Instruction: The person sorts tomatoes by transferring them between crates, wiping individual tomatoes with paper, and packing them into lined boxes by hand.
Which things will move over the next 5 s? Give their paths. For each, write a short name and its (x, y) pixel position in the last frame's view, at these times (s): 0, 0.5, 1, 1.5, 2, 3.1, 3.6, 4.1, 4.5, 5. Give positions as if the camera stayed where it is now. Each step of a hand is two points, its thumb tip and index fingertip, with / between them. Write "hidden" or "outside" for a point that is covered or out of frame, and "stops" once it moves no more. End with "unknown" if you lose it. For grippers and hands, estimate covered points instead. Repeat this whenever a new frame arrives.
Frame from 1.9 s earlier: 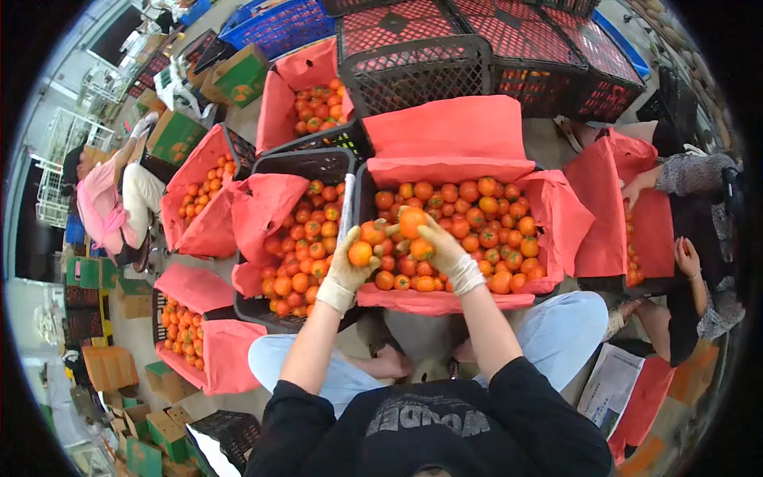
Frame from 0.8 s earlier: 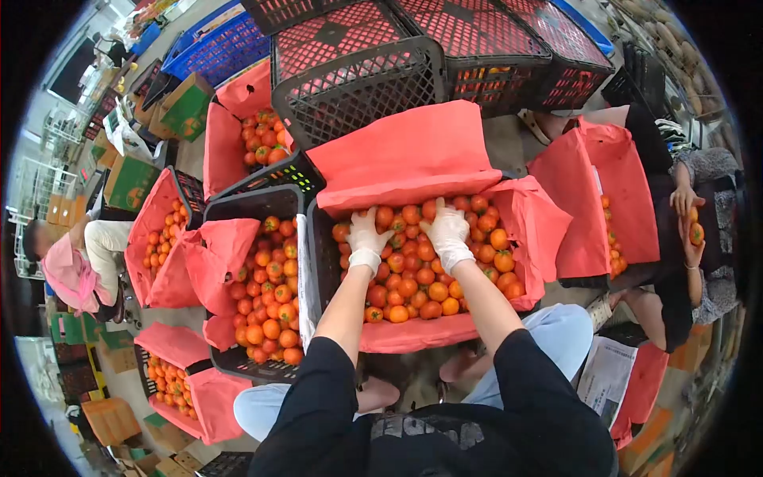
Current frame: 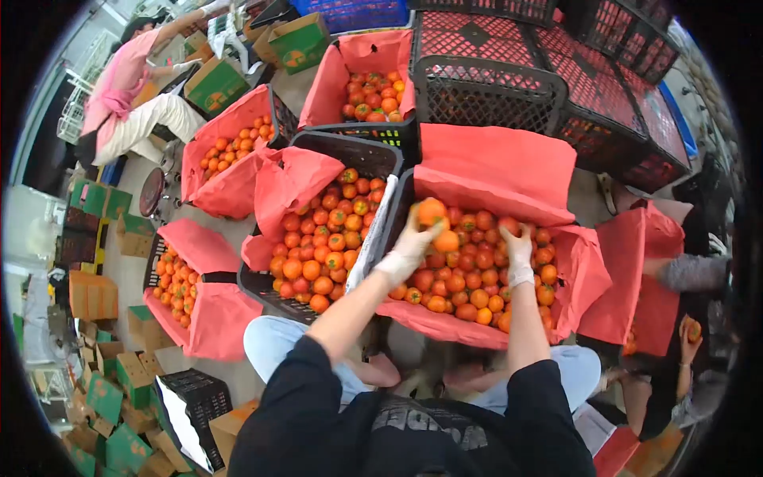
handful of tomatoes: (438, 224) (301, 239) hidden hidden hidden hidden hidden hidden hidden hidden
red tomato: (509, 227) (326, 239) hidden hidden hidden hidden hidden hidden hidden hidden
orange tomato: hidden hidden (464, 223) (326, 237) hidden hidden hidden hidden hidden hidden
pair of orange tomatoes: hidden hidden hidden hidden (416, 244) (313, 243) hidden hidden hidden hidden
yellow-orange tomato with stem: hidden hidden hidden hidden hidden hidden (457, 258) (402, 282) (421, 300) (409, 301)
left hand: (445, 226)/(433, 202) (296, 239)/(305, 231) (296, 225)/(272, 206) (288, 220)/(280, 207) (262, 215)/(242, 199) (267, 215)/(256, 200) (278, 214)/(270, 198) (398, 303)/(403, 268) (384, 301)/(390, 271) (353, 277)/(389, 283)
right hand: (502, 227)/(520, 219) (335, 220)/(347, 204) (460, 227)/(472, 211) (380, 204)/(382, 197) (416, 264)/(411, 230) (352, 257)/(360, 231) (457, 275)/(462, 260) (395, 291)/(380, 276) (424, 300)/(422, 282) (431, 294)/(397, 300)

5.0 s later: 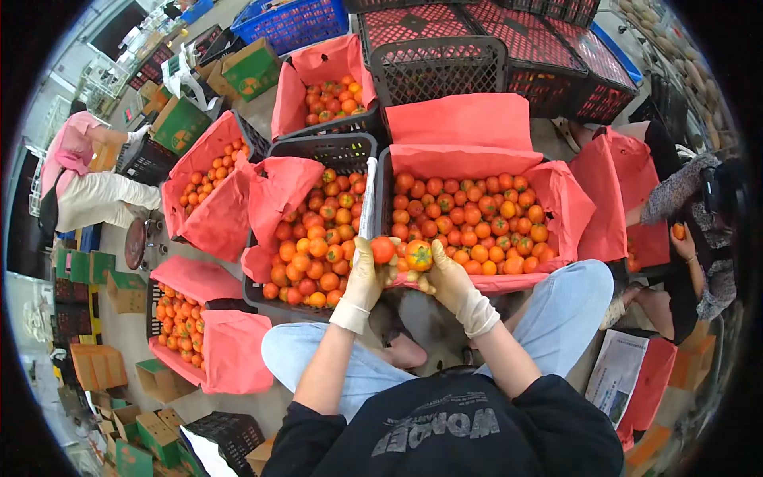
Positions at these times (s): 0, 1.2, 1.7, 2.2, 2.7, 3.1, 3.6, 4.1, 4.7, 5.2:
orange tomato: hidden hidden (489, 221) (393, 264) hidden hidden hidden hidden hidden hidden
large orange tomato: hidden hidden hidden hidden hidden (450, 242) (466, 233) (447, 248) (416, 273) (444, 266)
left hand: (363, 239)/(395, 244) (315, 228)/(320, 222) (357, 224)/(366, 221) (387, 239)/(404, 237) (275, 240)/(276, 234) (263, 244)/(257, 237) (325, 256)/(308, 238) (316, 260)/(287, 238) (424, 301)/(399, 238) (331, 238)/(334, 222)
right hand: (437, 241)/(407, 258) (475, 230)/(478, 203) (475, 234)/(484, 216) (428, 260)/(421, 237) (444, 247)/(439, 223) (455, 258)/(449, 231) (454, 244)/(461, 227) (374, 250)/(373, 229) (437, 285)/(421, 251) (468, 269)/(445, 245)

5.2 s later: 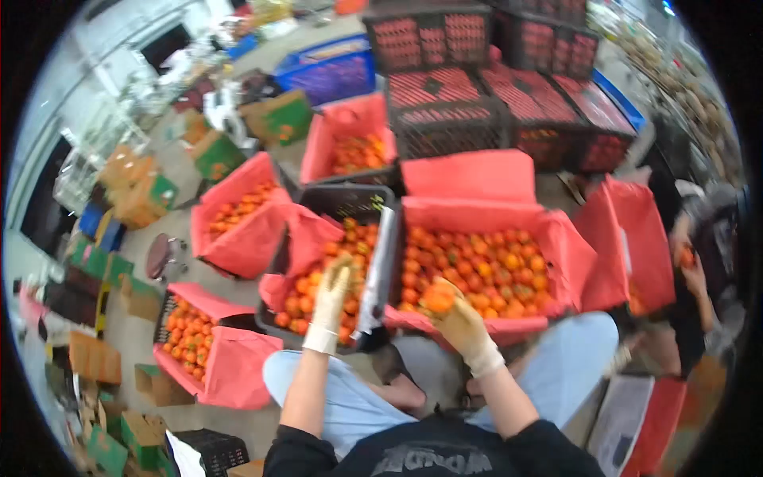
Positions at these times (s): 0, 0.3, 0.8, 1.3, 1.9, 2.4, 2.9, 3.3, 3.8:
large orange tomato: (439, 297) (440, 290) (437, 294) (434, 296) (435, 290) (433, 288) (436, 286) (459, 278) (455, 278)
red paper crate liner: (305, 241) (305, 241) (305, 241) (305, 241) (311, 230) (291, 247) (298, 236) stops
left hand: (343, 267)/(348, 256) (353, 294)/(322, 270) (348, 297)/(309, 265) (343, 302)/(322, 285) (307, 231)/(297, 224) (266, 262)/(263, 263) (290, 264)/(274, 240) (289, 259)/(273, 242) (311, 287)/(296, 272)
right hand: (460, 299)/(441, 279) (459, 289)/(440, 279) (456, 301)/(443, 277) (453, 302)/(441, 277) (451, 293)/(440, 273) (446, 290)/(436, 275) (452, 288)/(442, 274) (474, 284)/(464, 267) (472, 285)/(461, 263)

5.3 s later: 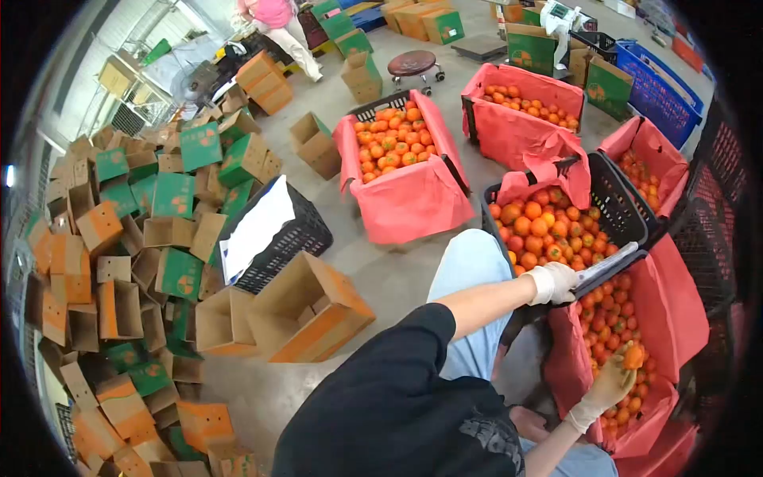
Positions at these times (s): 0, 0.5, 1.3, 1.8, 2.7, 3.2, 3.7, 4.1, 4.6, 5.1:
large orange tomato: (633, 355) (623, 347) (636, 373) (618, 452) outside hidden (702, 404) hidden hidden hidden
left hand: (568, 298)/(567, 287) (589, 287)/(587, 271) (572, 316)/(586, 303) (563, 332)/(575, 318) (572, 361)/(595, 341) (648, 282)/(652, 265) (641, 267)/(652, 244) (638, 265)/(649, 249) (635, 263)/(647, 246) (645, 271)/(655, 254)
right hand: (632, 370)/(634, 347) (622, 359)/(623, 339) (637, 389)/(643, 369) (613, 461)/(624, 450) outside unknown

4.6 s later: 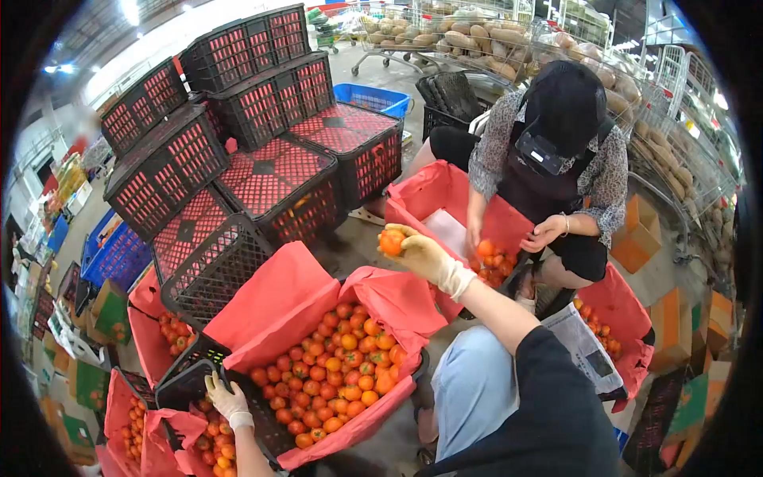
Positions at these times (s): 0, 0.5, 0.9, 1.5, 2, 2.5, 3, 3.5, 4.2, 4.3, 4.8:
large orange tomato: (392, 242) (448, 265) (488, 268) (474, 262) (474, 263) (468, 267) (468, 265) (524, 273) (519, 248) (527, 261) (556, 396)
red tomato: hidden hidden hidden hidden hidden hidden (279, 408) (236, 428) stops
crumpled newspaper sheet: hidden hidden hidden hidden hidden hidden (479, 217) (479, 217) (482, 227) (493, 235) (509, 348)
left hand: (230, 385)/(213, 372) (231, 382)/(213, 372) (246, 383)/(237, 369) (281, 394)/(273, 380) (285, 397)/(274, 384) (287, 396)/(274, 385) (282, 417)/(271, 405) (248, 435)/(235, 427) (241, 439)/(223, 429) (240, 438)/(224, 430) (242, 435)/(220, 420)
right hand: (405, 245)/(388, 228) (459, 270)/(447, 260) (498, 268)/(484, 255) (486, 264)/(472, 250) (486, 264)/(472, 251) (480, 268)/(464, 257) (482, 267)/(468, 254) (533, 281)/(532, 260) (529, 251)/(520, 242) (537, 266)/(528, 256) (565, 398)/(557, 390)

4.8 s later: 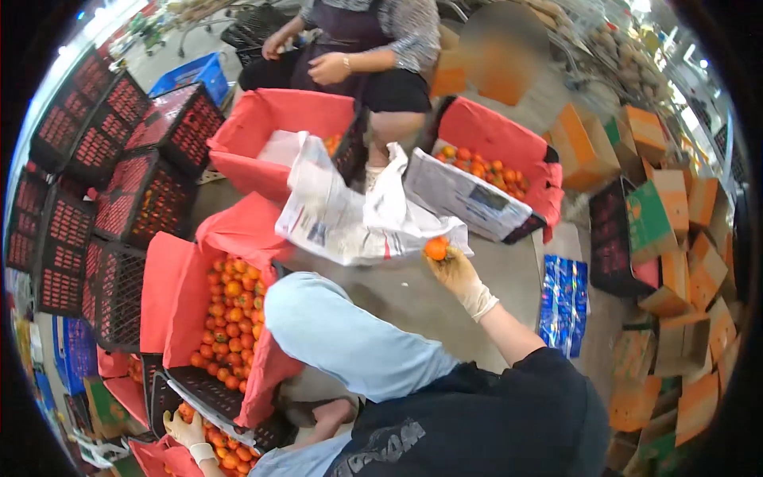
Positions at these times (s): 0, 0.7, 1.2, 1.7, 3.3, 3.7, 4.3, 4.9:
large orange tomato: (436, 248) (458, 269) (469, 280) (430, 282) hidden (300, 218) (249, 192) (487, 264)
crumpled newspaper sheet: (364, 221) (399, 286) (412, 279) (445, 260) hidden (367, 293) (367, 293) (421, 282)
left hand: (196, 414)/(177, 412) (199, 415)/(180, 410) (200, 418)/(180, 414) (199, 419)/(183, 417) (158, 402)/(160, 404) (193, 392)/(195, 384) (275, 361)/(288, 358) (283, 371)/(286, 365)
right hand: (447, 246)/(435, 241) (439, 292)/(438, 286) (473, 268)/(460, 276) (421, 284)/(423, 280) (359, 246)/(358, 250) (312, 215)/(295, 203) (258, 186)/(246, 185) (484, 261)/(486, 260)

